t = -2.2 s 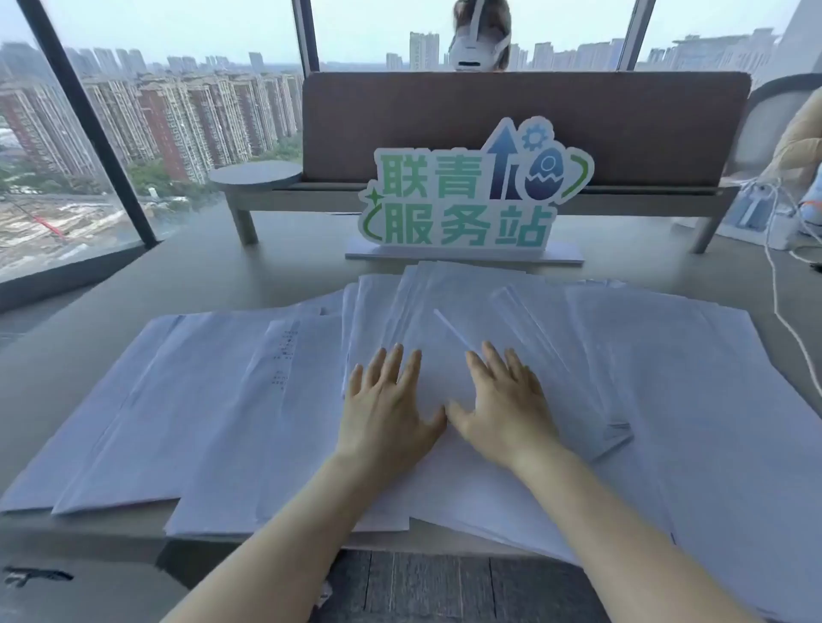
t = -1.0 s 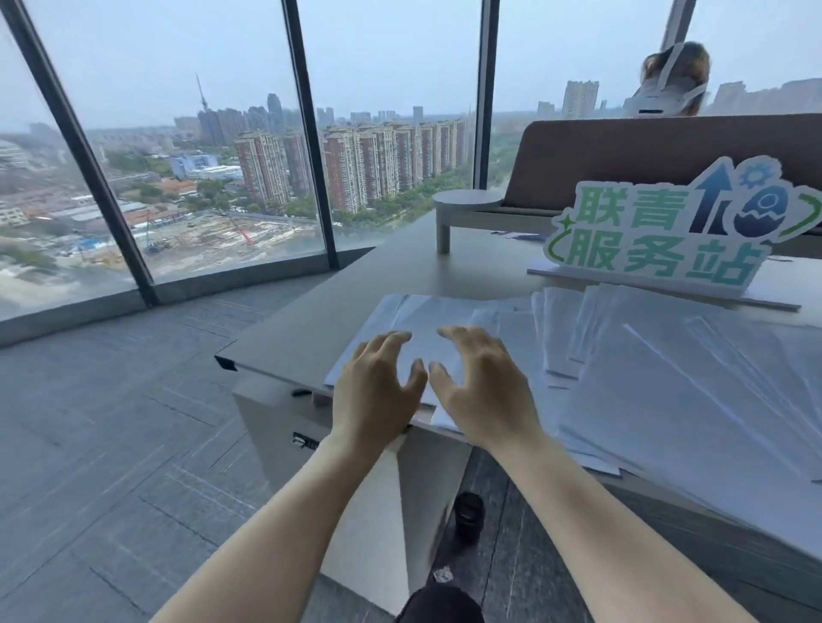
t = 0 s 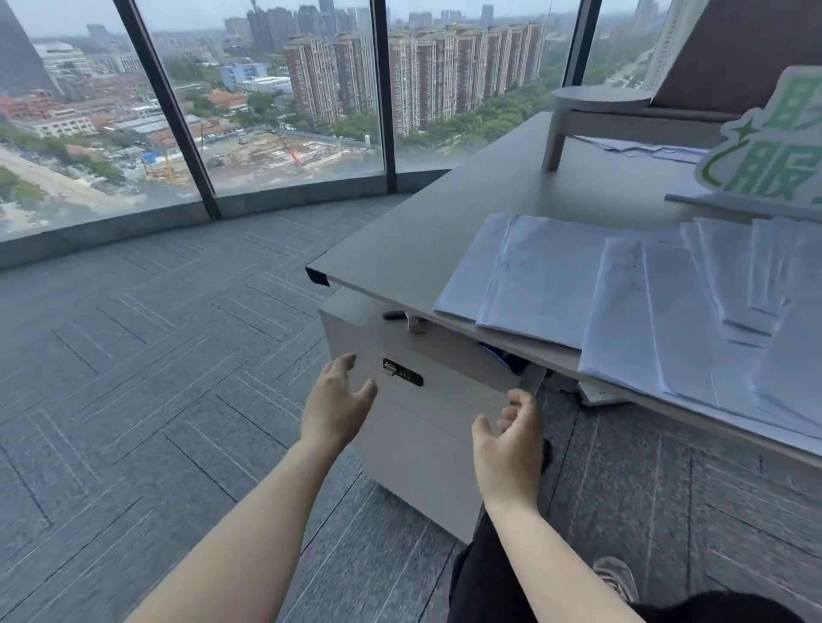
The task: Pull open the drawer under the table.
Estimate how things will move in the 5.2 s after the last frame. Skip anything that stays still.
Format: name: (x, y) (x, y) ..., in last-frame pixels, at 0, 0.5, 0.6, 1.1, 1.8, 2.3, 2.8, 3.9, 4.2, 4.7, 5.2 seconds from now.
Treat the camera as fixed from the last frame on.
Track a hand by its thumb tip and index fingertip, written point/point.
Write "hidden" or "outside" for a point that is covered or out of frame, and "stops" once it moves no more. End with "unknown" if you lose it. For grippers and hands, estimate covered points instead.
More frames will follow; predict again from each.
grey drawer with combination lock: (411, 383) (411, 383) (413, 382) (411, 384) (407, 385) (390, 403) (367, 437) (312, 524) (307, 531) (327, 543) (327, 543)
left hand: (372, 379)/(353, 353) (358, 347)/(330, 325) (358, 342)/(334, 321) (346, 345)/(327, 321) (330, 350)/(329, 327) (296, 333)/(299, 349) (261, 382)/(252, 396) (145, 485)/(139, 499) (138, 492)/(133, 503) (167, 458)/(152, 440) (403, 357)/(396, 336)
right hand: (483, 416)/(507, 393) (488, 408)/(509, 402) (488, 409)/(508, 404) (491, 399)/(505, 402) (494, 397)/(504, 410) (469, 441)/(484, 453) (420, 530)/(448, 539) outside outside outside (484, 620)/(490, 605)

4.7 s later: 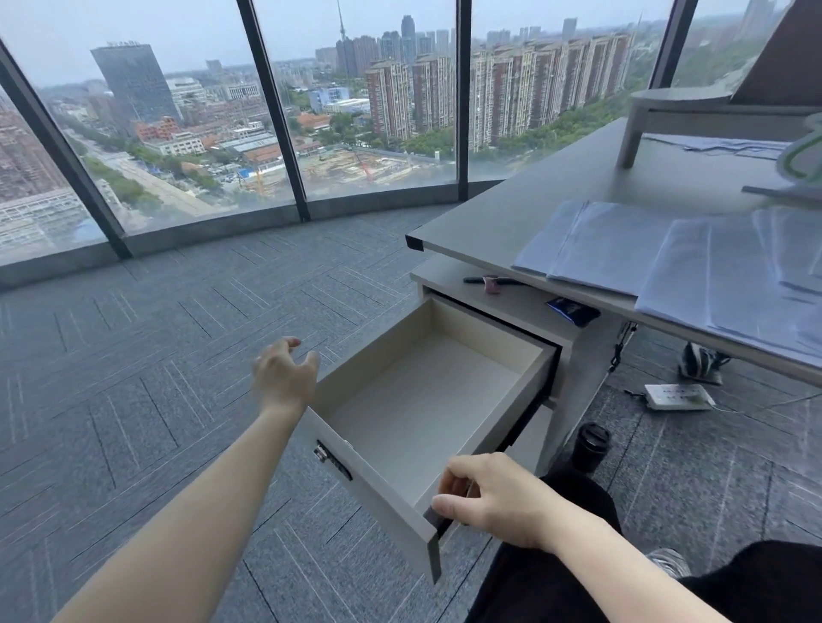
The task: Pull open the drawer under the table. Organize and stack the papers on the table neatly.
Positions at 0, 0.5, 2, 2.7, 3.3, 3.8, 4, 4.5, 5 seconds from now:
left hand: (311, 353)/(298, 344) (491, 284)/(485, 272) outside outside outside outside outside outside outside
right hand: (431, 501)/(446, 504) (548, 447)/(552, 448) outside outside outside outside outside outside outside

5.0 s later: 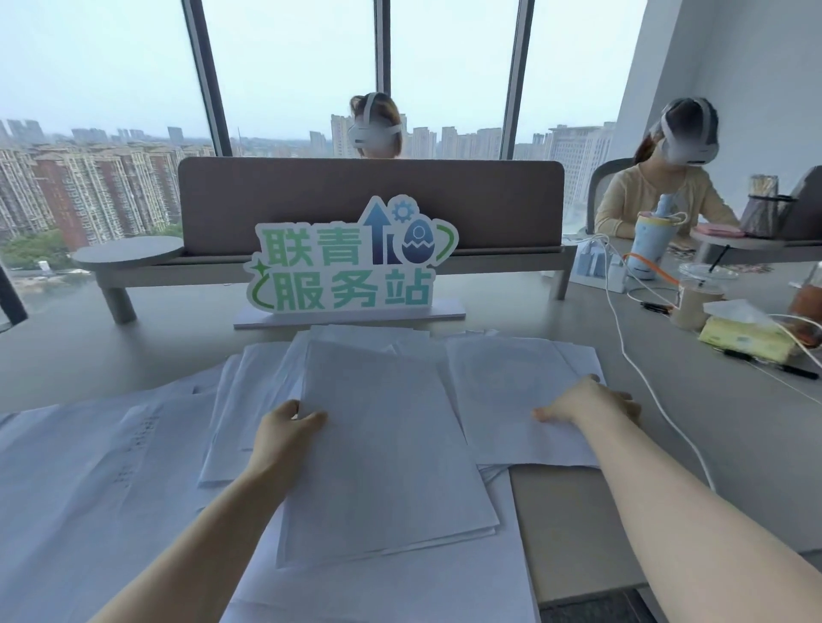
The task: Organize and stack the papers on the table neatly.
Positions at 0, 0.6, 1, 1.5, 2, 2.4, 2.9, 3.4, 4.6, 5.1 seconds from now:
stack of white papers: (381, 447) (385, 451) (377, 447) (372, 445) (383, 423) (391, 449) (360, 375) (296, 392) (277, 417) (277, 416)
thin bunch of white sheets: (524, 401) (525, 393) (523, 356) (447, 353) hidden hidden hidden hidden hidden hidden
thin bunch of white sheets: hidden hidden hidden hidden (536, 422) (536, 422) (536, 422) (536, 422) (470, 406) (471, 377)
left hand: (323, 421)/(321, 424) (332, 420)/(327, 423) (319, 422)/(321, 421) (320, 404)/(327, 402) (320, 407)/(333, 397) (313, 398)/(333, 397) (324, 395)/(325, 393) (279, 416)/(270, 415) (260, 438)/(253, 434) (257, 438)/(252, 435)
right hand: (525, 417)/(595, 388) (563, 417)/(580, 416) (569, 377)/(573, 372) (497, 369)/(500, 353) (445, 422)/(455, 411) (464, 438)/(457, 414) (433, 402)/(427, 388) (498, 412)/(515, 392) (500, 428)/(545, 409) (539, 384)/(547, 393)

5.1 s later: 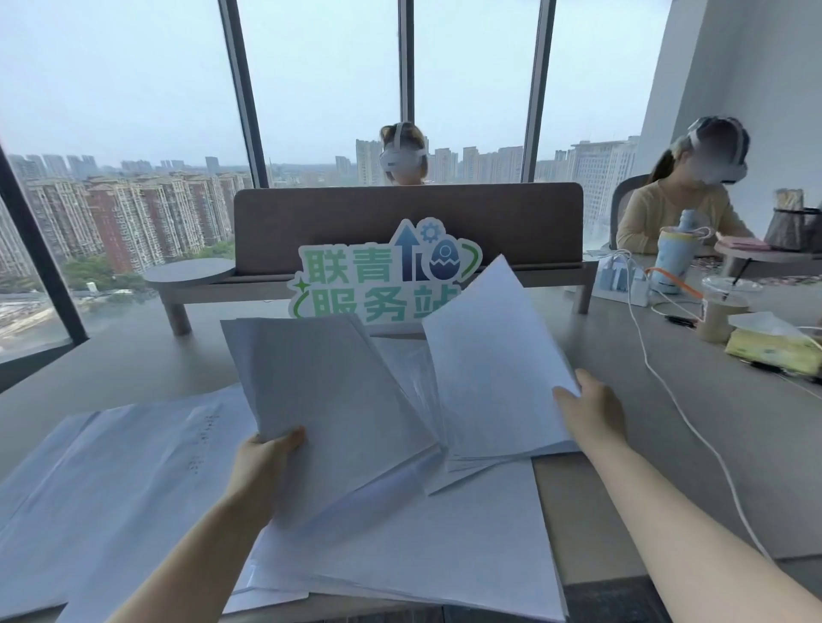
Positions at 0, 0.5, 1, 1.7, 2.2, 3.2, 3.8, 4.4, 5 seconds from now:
stack of white papers: (327, 411) (314, 397) (329, 387) (323, 375) (270, 410) (283, 431) (295, 448) (299, 451) (302, 452)
thin bunch of white sheets: (498, 366) (391, 321) hidden hidden hidden hidden hidden hidden hidden
thin bunch of white sheets: hidden hidden (498, 403) (498, 403) (498, 403) (472, 399) (297, 368) (335, 434) hidden
left hand: (306, 433)/(302, 430) (307, 412)/(309, 410) (304, 415)/(292, 404) (284, 434)/(285, 437) (236, 446)/(233, 439) (246, 466)/(240, 465) (252, 474)/(255, 467) (244, 440)/(264, 463) (247, 476)/(251, 471)
right hand: (561, 390)/(570, 399) (486, 365)/(491, 381) (413, 403)/(409, 394) (368, 411)/(379, 380) (416, 458)/(449, 425) (478, 424)/(476, 421) (390, 407)/(375, 405) (253, 512)/(270, 453) (373, 432)/(415, 401)

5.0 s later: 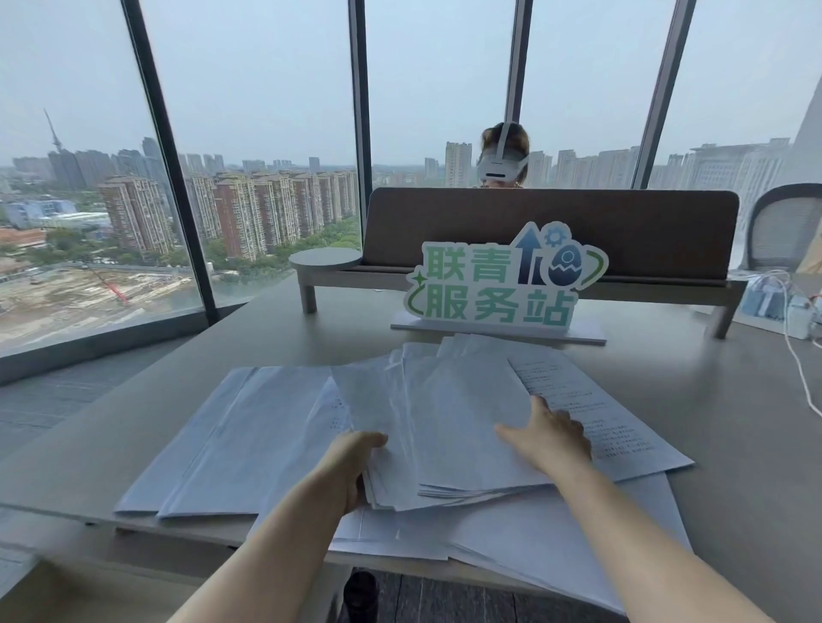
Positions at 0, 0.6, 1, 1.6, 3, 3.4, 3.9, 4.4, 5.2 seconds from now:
stack of white papers: (430, 430) (436, 428) (446, 423) (451, 396) (373, 393) (372, 411) (373, 420) (379, 420) (369, 453)
white sheets with handwriting: (597, 417) (597, 417) (597, 417) (597, 417) (597, 417) (576, 414) (577, 408) (469, 340) (376, 422)
left hand: (386, 442)/(386, 439) (413, 441)/(405, 426) (430, 437)/(421, 420) (410, 442)/(410, 413) (343, 420)/(340, 417) (343, 436)/(337, 436) (344, 442)/(339, 442) (345, 444)/(341, 443) (325, 400)/(339, 433)
right hand: (497, 425)/(536, 402) (469, 438)/(477, 418) (504, 425)/(521, 405) (497, 412)/(523, 388) (523, 455)/(541, 429) (527, 458)/(538, 450) (559, 444)/(555, 427) (520, 383)/(516, 383) (363, 439)/(364, 432)

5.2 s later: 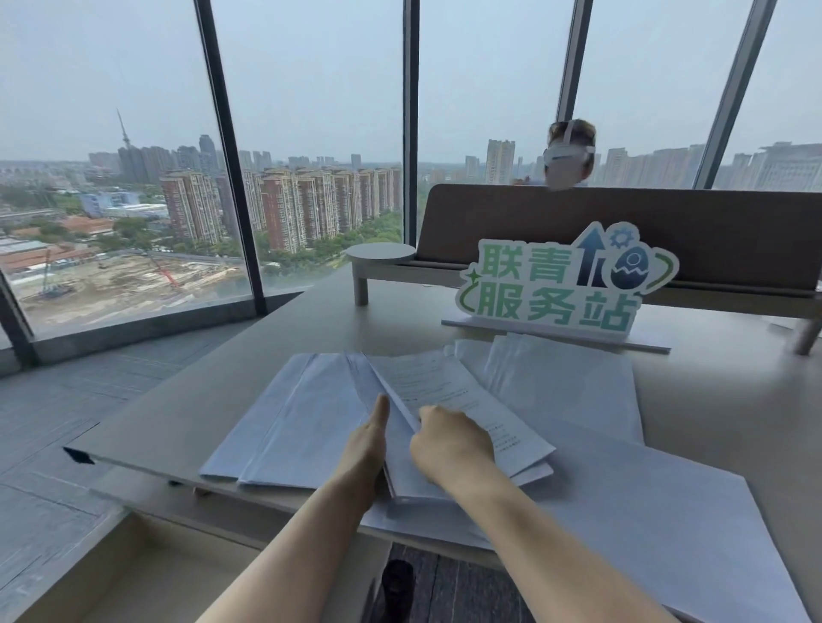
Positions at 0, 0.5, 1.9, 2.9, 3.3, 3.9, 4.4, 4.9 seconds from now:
stack of white papers: (430, 443) (430, 437) (400, 393) (498, 379) (512, 384) (517, 363) (480, 382) (421, 418)
white sheets with handwriting: (462, 411) (434, 425) (422, 388) (475, 359) hidden hidden hidden hidden
bunch of blank white sheets: (636, 520) (636, 520) (643, 511) (573, 362) (569, 381) hidden hidden hidden
left hand: (392, 388)/(399, 422) (404, 454)/(403, 433) (377, 421)/(366, 408) (455, 417)/(450, 392) (459, 401)/(463, 384) (486, 415)/(479, 410) (449, 409)/(443, 406) (383, 435)/(385, 430)
right hand: (428, 428)/(426, 423) (472, 427)/(464, 421) (623, 460)/(630, 455) (598, 343)/(599, 341) (576, 379)/(579, 373) (573, 397)/(569, 379) (584, 378)/(574, 390) (548, 449)/(556, 427)

